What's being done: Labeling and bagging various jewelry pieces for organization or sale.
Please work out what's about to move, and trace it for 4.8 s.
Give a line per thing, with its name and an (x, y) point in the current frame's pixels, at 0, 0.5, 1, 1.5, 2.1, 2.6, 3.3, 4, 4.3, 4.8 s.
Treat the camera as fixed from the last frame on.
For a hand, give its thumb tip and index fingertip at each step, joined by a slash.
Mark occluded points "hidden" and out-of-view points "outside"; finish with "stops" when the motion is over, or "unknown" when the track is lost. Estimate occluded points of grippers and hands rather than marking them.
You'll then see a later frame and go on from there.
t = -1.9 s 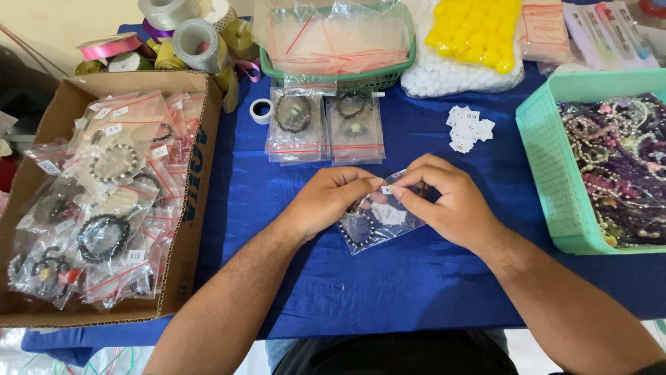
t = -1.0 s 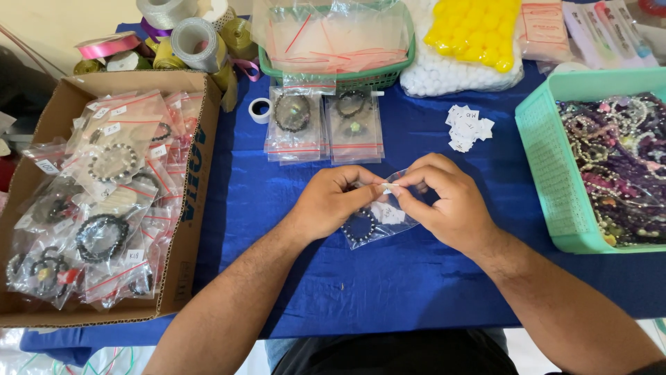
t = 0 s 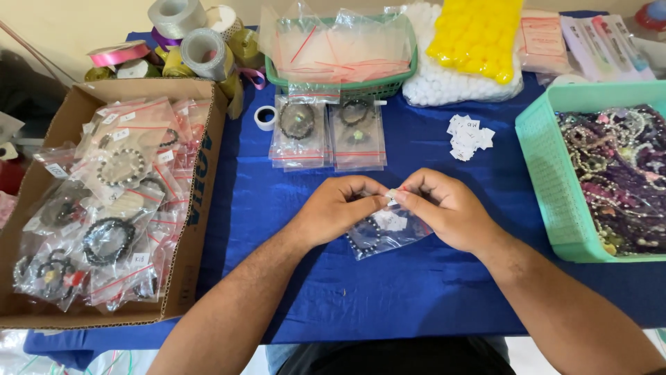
bag with black-and-white bead bracelet: (383, 229) (385, 225) (302, 181) (164, 165) (173, 162) stops
small white code label: (392, 196) (395, 195) (299, 134) hidden hidden hidden hidden hidden hidden hidden
left hand: (384, 200)/(390, 198) (388, 203)/(390, 207) (286, 152)/(295, 156) (171, 166)/(112, 125) (386, 179)/(373, 157) (379, 222)/(380, 212) (379, 225)/(382, 215) stops
right hand: (403, 198)/(400, 198) (404, 195)/(399, 200) (411, 180)/(405, 181) (404, 189)/(402, 188) (395, 232)/(390, 218) (396, 232)/(396, 214) (396, 233)/(398, 215) (400, 232)/(403, 223) (400, 231)/(404, 222) (406, 215)/(407, 208)

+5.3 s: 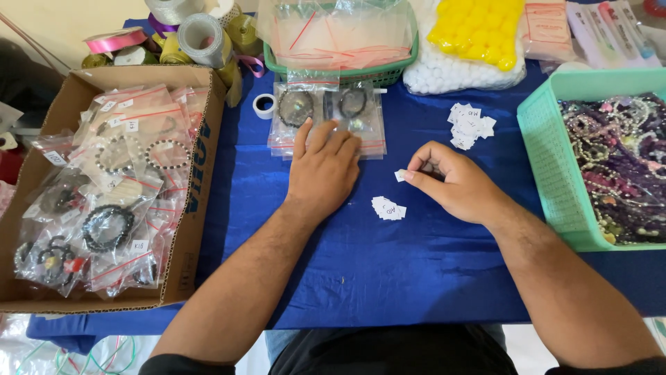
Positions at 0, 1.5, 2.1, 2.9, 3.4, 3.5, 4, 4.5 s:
bag with black bead bracelet: (357, 120) (384, 174) (383, 204) (387, 207) (393, 208) (392, 207) (381, 211) (380, 208)
small white code label: (401, 175) (412, 163) (395, 181) (394, 181) (396, 185) (395, 186) (389, 182) (390, 178)
left hand: (356, 160)/(357, 138) (370, 171)/(375, 169) (379, 185)/(392, 182) (391, 196)/(392, 190) (387, 196)/(388, 194) (387, 196)/(388, 195) (384, 192)/(384, 192) (386, 190)/(387, 186)
right hand: (406, 179)/(412, 174) (422, 168)/(420, 163) (407, 182)/(404, 178) (401, 188)/(407, 179) (411, 181)/(413, 158) (411, 181)/(412, 159) (401, 188)/(394, 189) (402, 183)/(393, 181)

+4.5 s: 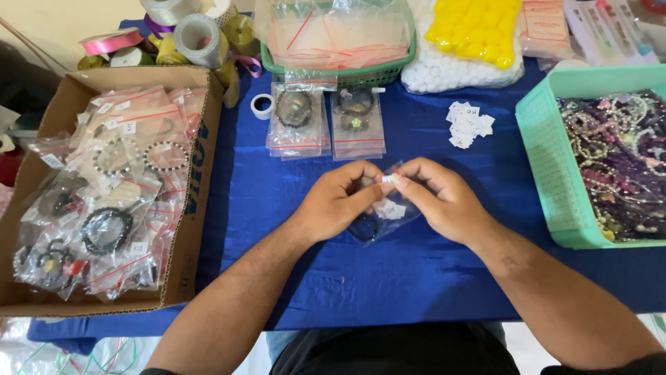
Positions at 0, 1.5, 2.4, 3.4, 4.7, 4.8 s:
bag with black bead bracelet: (379, 208) hidden (153, 165) stops
bag with dark bead bracelet: (357, 118) (357, 118) (357, 118) (357, 118) (358, 133) (360, 137)
small white code label: (388, 179) hidden (132, 132) stops
small white code label: hidden hidden hidden (393, 208) (400, 171) (400, 169)
right hand: (401, 182)/(392, 180) (400, 182)/(397, 173) (398, 222)/(398, 208) (398, 212)/(401, 207) (408, 170)/(405, 169) (409, 170)/(406, 169)

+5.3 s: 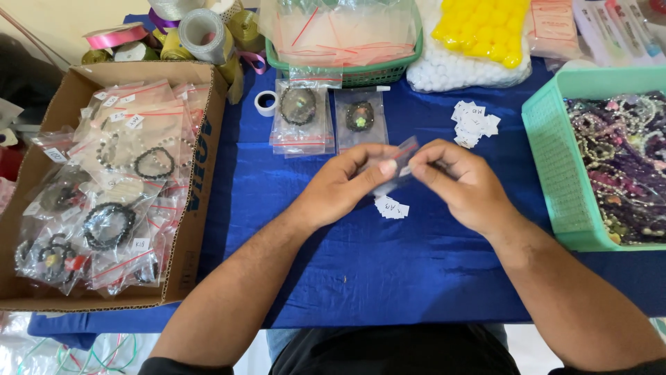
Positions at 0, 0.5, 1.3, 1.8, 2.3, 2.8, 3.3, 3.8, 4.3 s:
bag with dark bead bracelet: (385, 172) (385, 176) (388, 200) (391, 200) stops
left hand: (387, 167)/(397, 163) (379, 160)/(386, 159) (388, 183)/(397, 182) (394, 183)/(395, 186) (393, 182)/(392, 186) (392, 182)/(392, 186) (393, 186)/(394, 189) (389, 180)/(390, 183) (389, 182)/(391, 183)
right hand: (419, 169)/(416, 167) (426, 166)/(422, 162) (413, 175)/(412, 172) (409, 176)/(412, 172) (411, 180)/(420, 158) (419, 168)/(413, 157) (411, 172)/(405, 178) (411, 178)/(405, 182) (416, 185)/(406, 185)

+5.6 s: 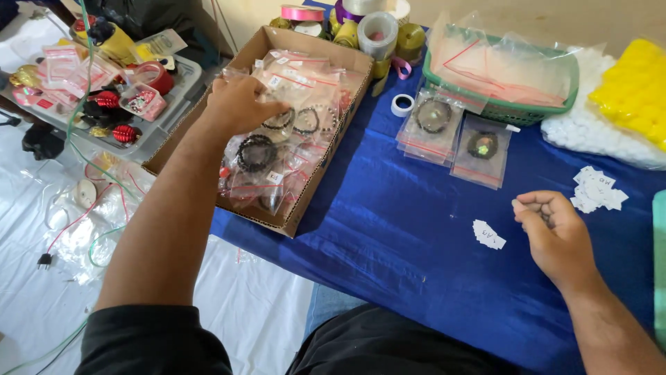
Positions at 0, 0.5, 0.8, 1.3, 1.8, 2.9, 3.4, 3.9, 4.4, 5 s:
bag with green-charm bracelet: (482, 151) (482, 151) (482, 151) (482, 151) (482, 151) (482, 151) (481, 153) (477, 178) (474, 211) (484, 226)
small white code label: hidden hidden hidden hidden hidden (495, 231) (498, 225) (510, 214) (514, 211) (517, 211)
left hand: (286, 110)/(258, 94) (406, 50)/(382, 15) (507, 186)/(505, 174) (464, 221)/(477, 209) (468, 234)/(479, 215) (471, 236)/(480, 215) (474, 189)/(480, 170) (482, 178)/(482, 172) (487, 180)/(482, 181) (502, 206)/(497, 197)
right hand: (519, 209)/(520, 200) (510, 214)/(515, 203) (493, 242)/(493, 230) (491, 244)/(482, 231) (491, 243)/(488, 233) (498, 234)/(495, 227) (503, 225)/(494, 218) (519, 213)/(511, 210) (528, 215)/(526, 212) (531, 213)/(530, 210)

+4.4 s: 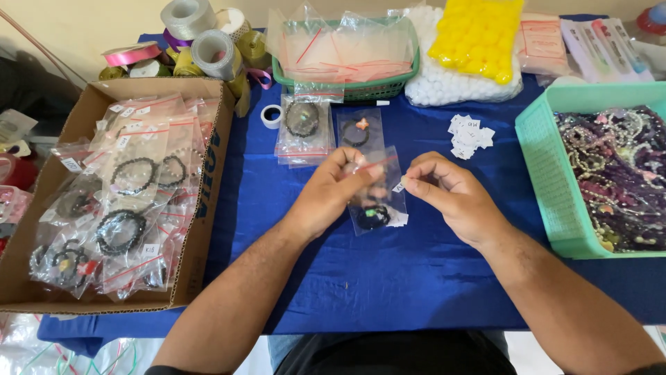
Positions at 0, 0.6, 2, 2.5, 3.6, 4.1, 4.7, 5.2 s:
bag with green-charm bracelet: (376, 193) (388, 203) (384, 197) (388, 203) (389, 193) (380, 177) (115, 156) (140, 221)
small white code label: (400, 185) (403, 184) (406, 186) (404, 187) (410, 174) (401, 157) (269, 178) (166, 194)
left hand: (367, 165)/(365, 166) (386, 185)/(381, 178) (390, 190)/(377, 158) (396, 198)/(397, 178) (386, 186)/(391, 184) (373, 172)/(378, 170) (93, 128)/(111, 133) (156, 206)/(131, 204)
right hand: (412, 185)/(410, 183) (415, 181)/(413, 178) (416, 179)/(414, 185) (411, 182)/(412, 188) (418, 169)/(409, 176) (428, 160)/(413, 171) (418, 172)/(416, 170) (413, 172)/(411, 173)

